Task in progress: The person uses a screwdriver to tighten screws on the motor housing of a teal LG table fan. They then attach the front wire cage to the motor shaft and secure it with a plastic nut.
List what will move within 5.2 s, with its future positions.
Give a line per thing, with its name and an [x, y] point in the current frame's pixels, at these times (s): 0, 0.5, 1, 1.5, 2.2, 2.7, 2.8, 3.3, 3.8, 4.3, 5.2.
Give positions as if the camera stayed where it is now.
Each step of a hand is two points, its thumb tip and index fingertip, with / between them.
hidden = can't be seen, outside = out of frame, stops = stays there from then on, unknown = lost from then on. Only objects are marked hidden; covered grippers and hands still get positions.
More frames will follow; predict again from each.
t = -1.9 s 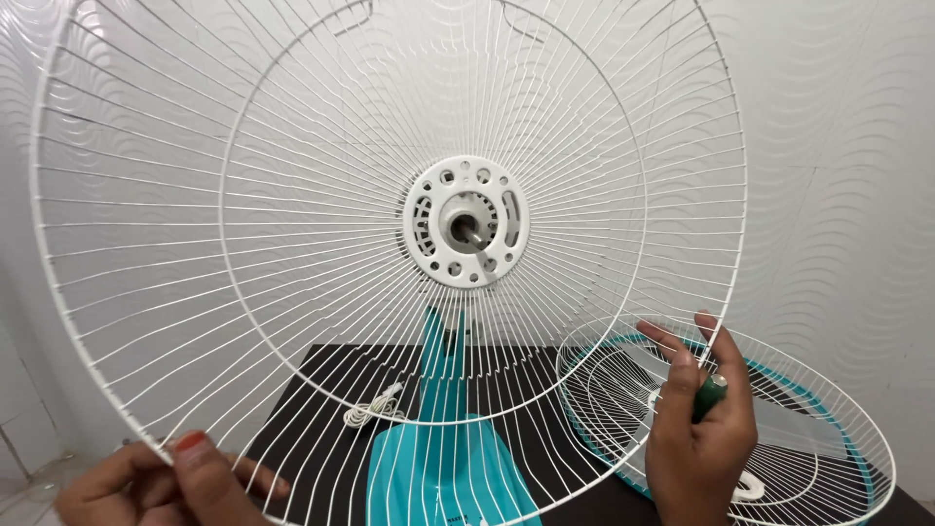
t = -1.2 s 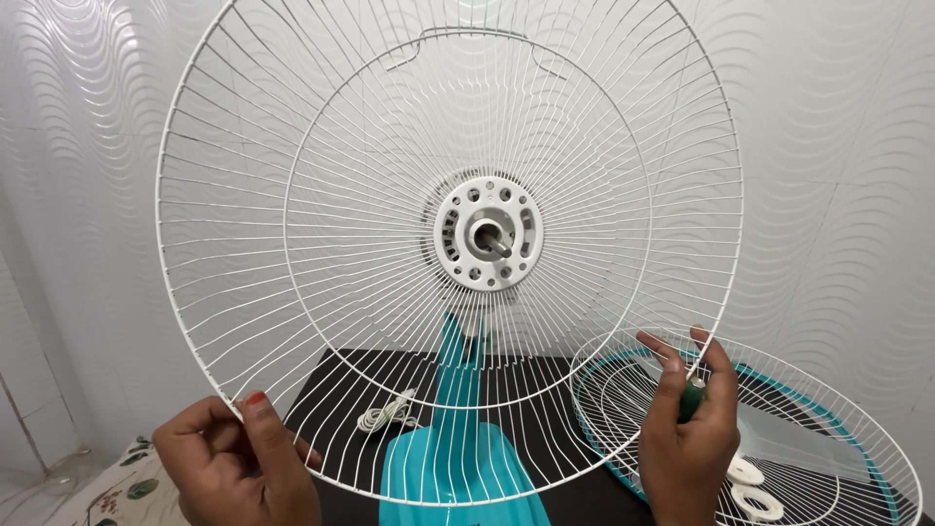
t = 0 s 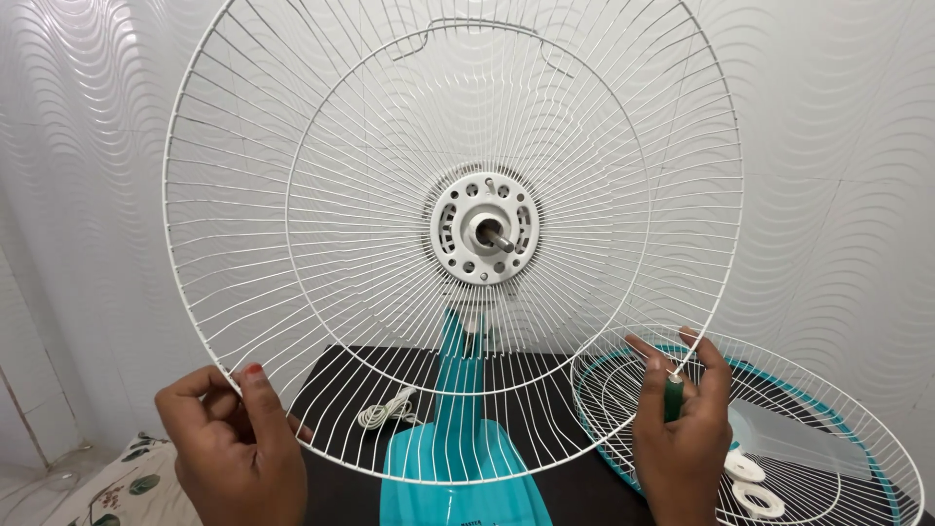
green-handled screwdriver: [673, 394] [662, 394] [667, 399] [670, 393] [675, 390] [674, 391] [674, 393] [668, 421] [576, 478] [587, 481] [614, 494]
left hand: [253, 372]/[235, 381] [258, 342]/[230, 354] [260, 330]/[228, 322] [439, 308]/[412, 266] [510, 264]/[510, 232] [509, 246]/[506, 224] [509, 247]/[505, 227] [510, 250]/[503, 227] [516, 256]/[509, 236] [514, 251]/[515, 225] [604, 272]/[575, 253]
right hand: [652, 365]/[686, 334] [639, 358]/[688, 325] [640, 363]/[696, 327] [645, 370]/[696, 327] [643, 365]/[689, 327] [638, 361]/[679, 323] [636, 361]/[678, 323] [649, 423]/[656, 405] [559, 475]/[564, 454] [562, 473]/[569, 460] [605, 503]/[605, 484]

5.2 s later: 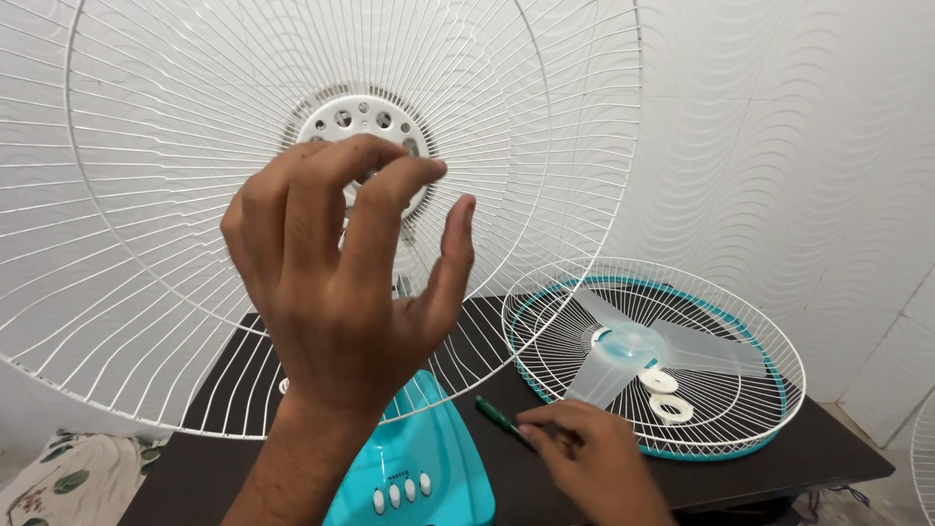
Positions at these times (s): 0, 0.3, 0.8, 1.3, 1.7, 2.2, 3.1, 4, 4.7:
white wire fan cage with round hub: [361, 161] [371, 161] [371, 161] [371, 161] [380, 173] [382, 186] [368, 192] [352, 197] [348, 191]
white plastic ring nut: [671, 408] [671, 408] [671, 408] [691, 411] [677, 399] [668, 405] [650, 370] [531, 423] [483, 455]
left hand: [460, 199]/[422, 179] [573, 296]/[564, 281] [668, 389]/[650, 377] [678, 428]/[679, 405] [605, 342]/[596, 308] [592, 363]/[594, 341] [566, 371]/[566, 351] [504, 376]/[505, 339] [460, 371]/[459, 333]
right hand: [522, 437]/[523, 419] [664, 382]/[658, 366] [711, 414]/[704, 388] [705, 427]/[691, 394] [689, 418]/[688, 368] [669, 430]/[682, 390] [627, 389]/[658, 341] [530, 458]/[526, 405] [493, 442]/[525, 375]

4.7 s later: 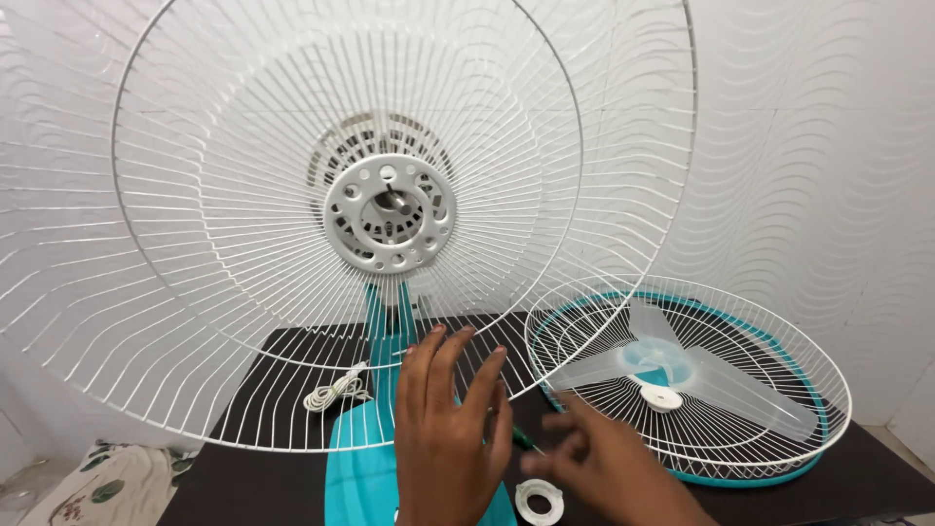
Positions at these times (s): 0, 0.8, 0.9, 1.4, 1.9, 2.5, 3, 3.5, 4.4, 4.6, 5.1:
white wire fan cage with round hub: [389, 213] [403, 219] [407, 220] [409, 219] [401, 194] [398, 196] [401, 183] [394, 212] [384, 191] [390, 192] [400, 207]
left hand: [498, 394]/[498, 355] [469, 400]/[470, 366] [448, 400]/[454, 366] [104, 375]/[2, 303] [101, 344]/outside [77, 330]/[153, 335] [181, 362]/[228, 350] [32, 300]/[87, 284] [120, 352]/[180, 336] [142, 367]/[199, 347] [90, 317]/[138, 292]
right hand: [529, 466]/[560, 397] [560, 298]/[540, 313] [558, 301]/[539, 315] [560, 300]/[539, 314] [600, 257]/[590, 261] [623, 217]/[624, 213] [589, 285]/[635, 242] [630, 201]/[662, 140] [597, 244]/[636, 207] [582, 275]/[609, 245] [616, 216]/[632, 179]

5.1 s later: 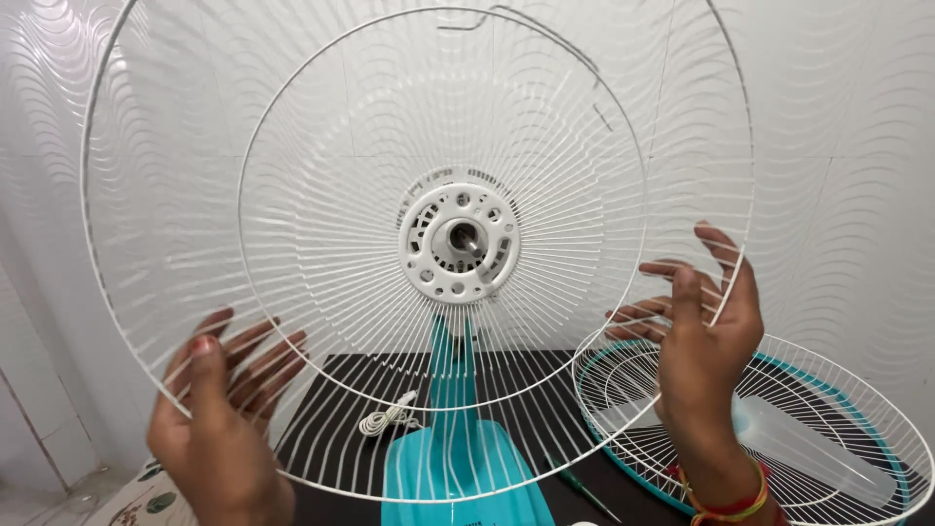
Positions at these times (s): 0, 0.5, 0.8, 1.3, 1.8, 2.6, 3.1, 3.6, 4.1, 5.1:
left hand: [200, 338]/[234, 316] [189, 327]/[239, 316] [208, 334]/[247, 326] [217, 354]/[256, 338] [230, 360]/[261, 339] [287, 354]/[264, 352] [294, 350]/[255, 341] [351, 344]/[304, 311] [472, 263]/[493, 213] [482, 259]/[485, 241]
right hand: [681, 265]/[697, 228] [683, 215]/[714, 163] [674, 228]/[709, 162] [670, 215]/[714, 141] [669, 208]/[704, 142] [471, 297]/[499, 202] [451, 282]/[459, 224] [454, 266]/[460, 223] [479, 263]/[475, 226] [636, 515]/[628, 486]

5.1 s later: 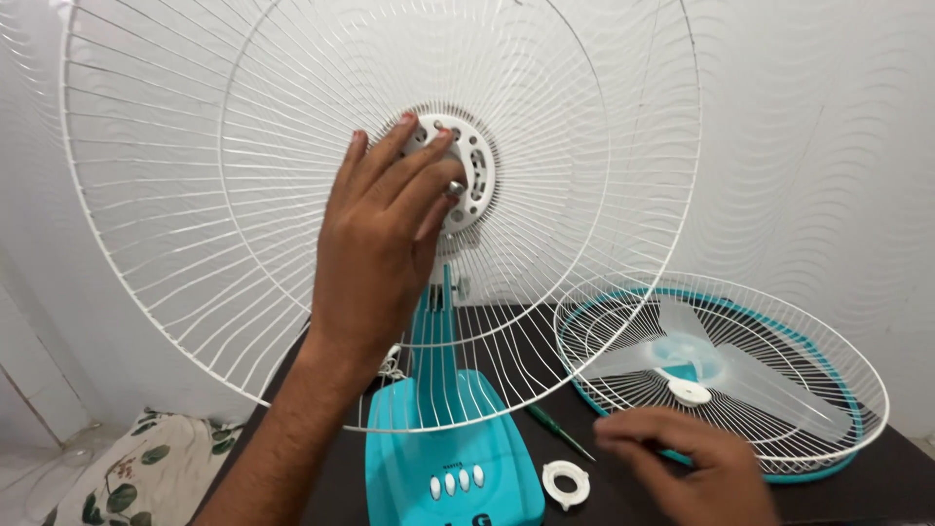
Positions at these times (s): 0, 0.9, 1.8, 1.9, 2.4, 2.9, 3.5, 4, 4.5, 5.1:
white plastic ring nut: [565, 482] [568, 468] [552, 345] [482, 269] [403, 184] [399, 197] [398, 189] [412, 190] [411, 193] [409, 180]
left hand: [459, 199]/[462, 179] [463, 200]/[460, 180] [448, 205]/[459, 180] [446, 205]/[457, 183] [391, 225]/[395, 122] [422, 219]/[409, 143] [437, 244]/[433, 177] [456, 259]/[455, 183] [465, 252]/[446, 180] [467, 258]/[446, 180]
right hand: [611, 446]/[604, 421] [552, 497]/[562, 454] [535, 336]/[559, 219] [467, 294]/[519, 148] [399, 212]/[432, 106] [420, 219]/[433, 135] [442, 234]/[472, 144] [448, 268]/[471, 187] [575, 287]/[720, 303] [527, 297]/[594, 281]

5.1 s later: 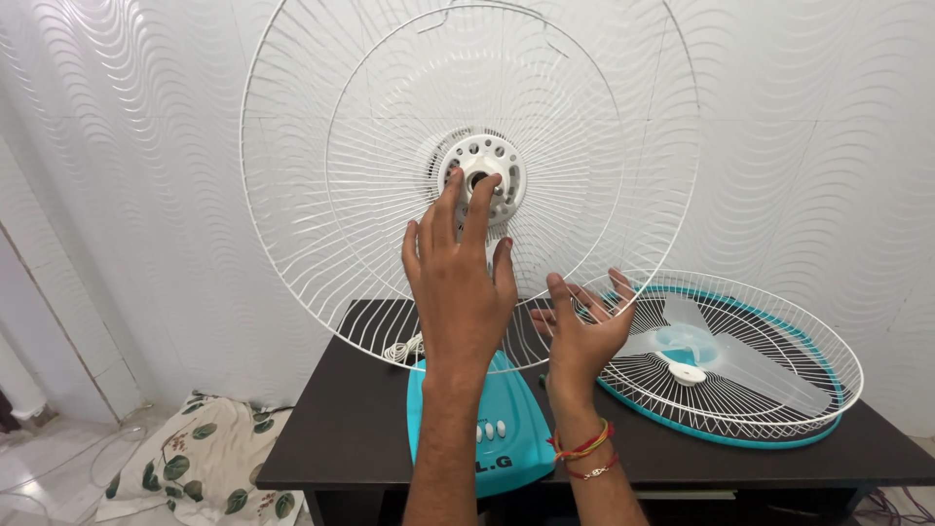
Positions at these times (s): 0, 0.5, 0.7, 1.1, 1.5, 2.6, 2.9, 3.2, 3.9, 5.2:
white plastic ring nut: [482, 180] [486, 180] [489, 180] [487, 183] [487, 180] [492, 185] [494, 189] [495, 189] [500, 190] [494, 196]
left hand: [505, 244]/[492, 184] [495, 220]/[489, 183] [500, 218]/[493, 184] [510, 213]/[493, 186] [498, 215]/[489, 180] [501, 197]/[491, 186] [501, 203]/[491, 191] [501, 196]/[493, 191] [505, 192]/[495, 175] [493, 203]/[485, 200]
right hand: [551, 279]/[607, 269] [548, 280]/[593, 274] [541, 284]/[584, 278] [549, 278]/[599, 269] [545, 275]/[592, 269] [547, 277]/[595, 270] [549, 277]/[596, 268] [552, 277]/[597, 268] [552, 277]/[596, 271] [563, 266]/[612, 252]

